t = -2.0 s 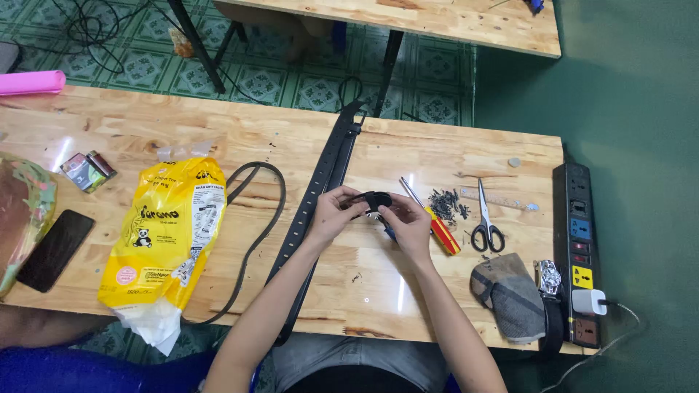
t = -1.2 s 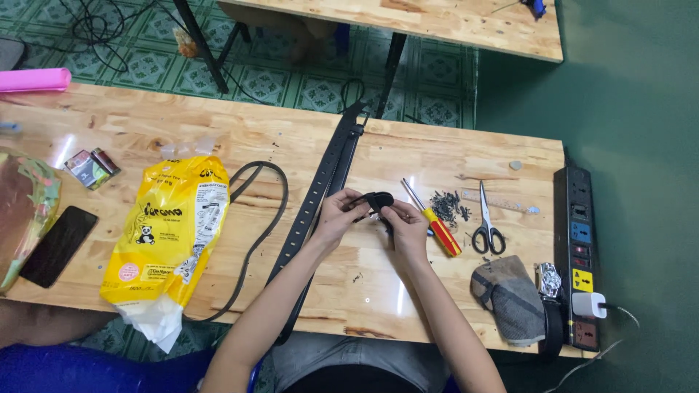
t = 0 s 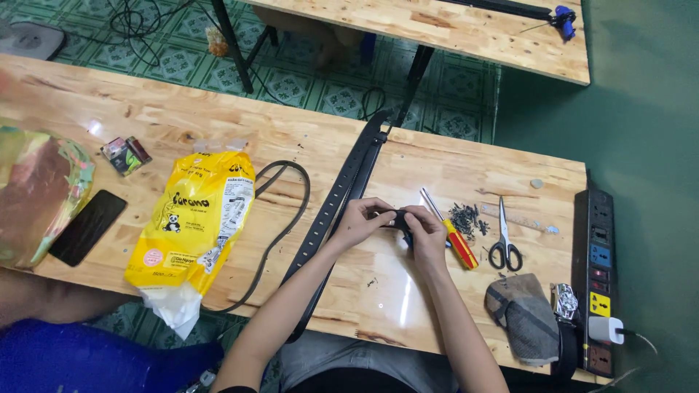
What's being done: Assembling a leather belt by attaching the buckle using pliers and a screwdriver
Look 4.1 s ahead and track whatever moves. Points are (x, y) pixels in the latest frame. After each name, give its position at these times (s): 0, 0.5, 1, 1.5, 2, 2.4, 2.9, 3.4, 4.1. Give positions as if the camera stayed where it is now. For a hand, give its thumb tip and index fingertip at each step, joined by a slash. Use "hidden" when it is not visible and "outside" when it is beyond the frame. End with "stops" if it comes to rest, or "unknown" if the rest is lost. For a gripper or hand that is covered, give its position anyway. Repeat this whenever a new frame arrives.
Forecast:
metal buckle with black leather tab: (395, 218) (393, 218) (398, 214) (391, 210) (384, 200) (392, 212) (391, 214) (396, 212) (385, 213)
left hand: (395, 215)/(395, 208) (395, 216)/(396, 209) (392, 211)/(394, 203) (394, 215)/(393, 203) (387, 204)/(384, 193) (393, 214)/(392, 203) (394, 214)/(393, 205) (397, 219)/(396, 204) (389, 219)/(390, 209)
right hand: (406, 214)/(406, 210) (401, 215)/(403, 207) (396, 217)/(409, 201) (407, 214)/(418, 200) (396, 221)/(399, 210) (402, 217)/(403, 212) (405, 214)/(405, 215) (408, 213)/(407, 213) (394, 217)/(393, 216)

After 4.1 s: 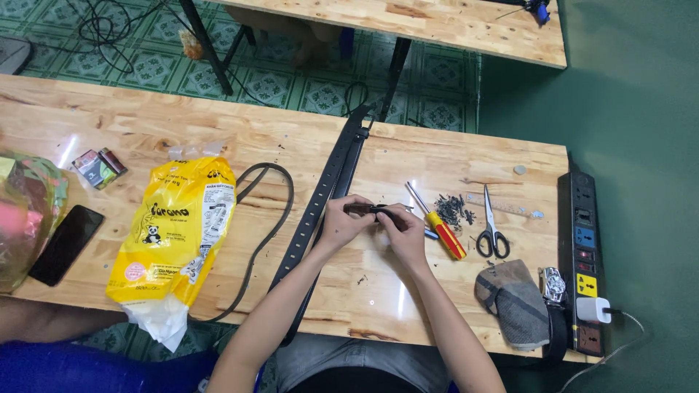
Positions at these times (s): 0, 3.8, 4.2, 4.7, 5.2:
metal buckle with black leather tab: (369, 210) (430, 222) (409, 199) (406, 207) (403, 210)
black leather strap with punched holes: (309, 218) (309, 218) (309, 218) (355, 131) (318, 213)
right hand: (378, 213)/(377, 212) (440, 206)/(428, 217) (411, 207)/(412, 188) (407, 211)/(410, 199) (405, 213)/(407, 200)

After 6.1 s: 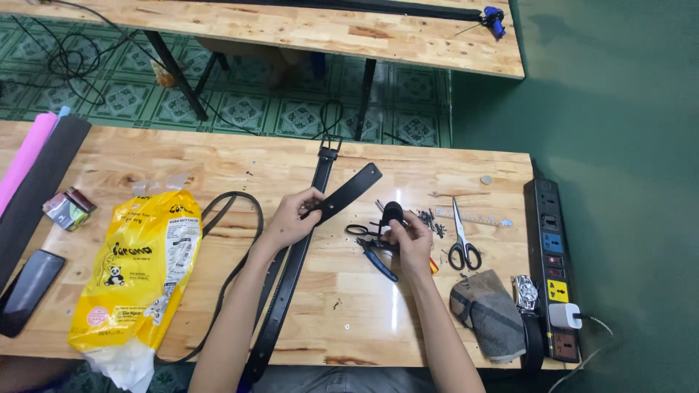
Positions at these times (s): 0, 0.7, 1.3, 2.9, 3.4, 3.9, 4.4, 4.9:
metal buckle with black leather tab: (390, 222) (382, 226) (377, 226) (372, 250) (371, 246) (371, 244) (388, 238) (380, 231)
black leather strap with punched holes: (277, 257) (329, 183) (295, 231) (231, 284) outside outside (292, 275) (309, 271)
left hand: (320, 210)/(328, 201) (333, 194)/(332, 160) (303, 248)/(300, 209) (316, 241)/(327, 215) outside outside (346, 241)/(350, 228) (341, 232)/(344, 218)
right hand: (392, 221)/(394, 211) (380, 227)/(383, 215) (378, 229)/(381, 218) (368, 243)/(375, 231) (371, 238)/(378, 235) (372, 236)/(378, 232) (391, 226)/(389, 223) (381, 238)/(385, 220)

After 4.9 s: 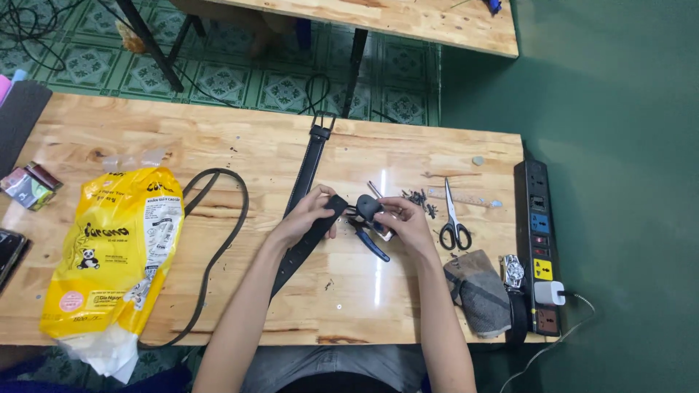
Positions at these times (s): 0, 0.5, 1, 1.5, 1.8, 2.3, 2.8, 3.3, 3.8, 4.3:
metal buckle with black leather tab: (374, 212) (370, 224) (358, 215) (352, 210) (355, 209) (357, 211) (355, 213) (354, 216) (354, 212) (355, 218)
left hand: (334, 213)/(337, 198) (350, 220)/(352, 205) (341, 208)/(337, 189) (331, 198)/(326, 185) (333, 200)/(328, 185) (340, 210)/(334, 190) (343, 221)/(343, 201) (342, 229)/(354, 206) (341, 229)/(352, 204) (341, 232)/(356, 216)
right hand: (374, 219)/(379, 201) (364, 231)/(368, 204) (359, 224)/(364, 202) (359, 225)/(368, 201) (368, 217)/(379, 198) (376, 206)/(371, 200) (375, 211)/(368, 209) (374, 212)/(369, 210) (373, 218)/(365, 204) (368, 212)/(378, 199)

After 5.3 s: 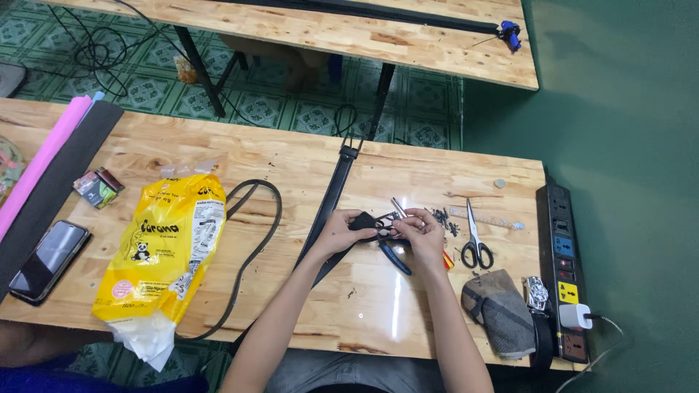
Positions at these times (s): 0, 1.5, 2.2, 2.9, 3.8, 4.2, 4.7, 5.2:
metal buckle with black leather tab: (382, 226) (378, 216) (382, 217) (389, 221) (404, 218) (401, 219) stops
left hand: (376, 230)/(375, 218) (370, 225)/(365, 209) (371, 230)/(370, 212) (374, 232)/(368, 210) (374, 237)/(377, 230) stops
right hand: (394, 223)/(404, 211) (375, 234)/(384, 224) (375, 230)/(379, 223) (382, 229)/(384, 225) (405, 217)/(407, 215) (399, 220)/(401, 216) (394, 222)/(396, 219) (394, 222)/(394, 219)

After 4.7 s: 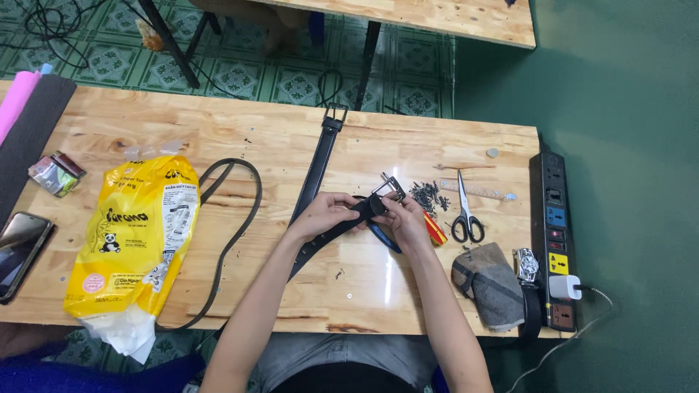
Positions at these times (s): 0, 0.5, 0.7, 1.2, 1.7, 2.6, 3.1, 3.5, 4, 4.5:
right hand: (382, 199)/(383, 195) (381, 199)/(381, 195) (379, 198)/(379, 195) (380, 199)/(380, 195) (379, 200)/(382, 195) (364, 213)/(381, 180) stops

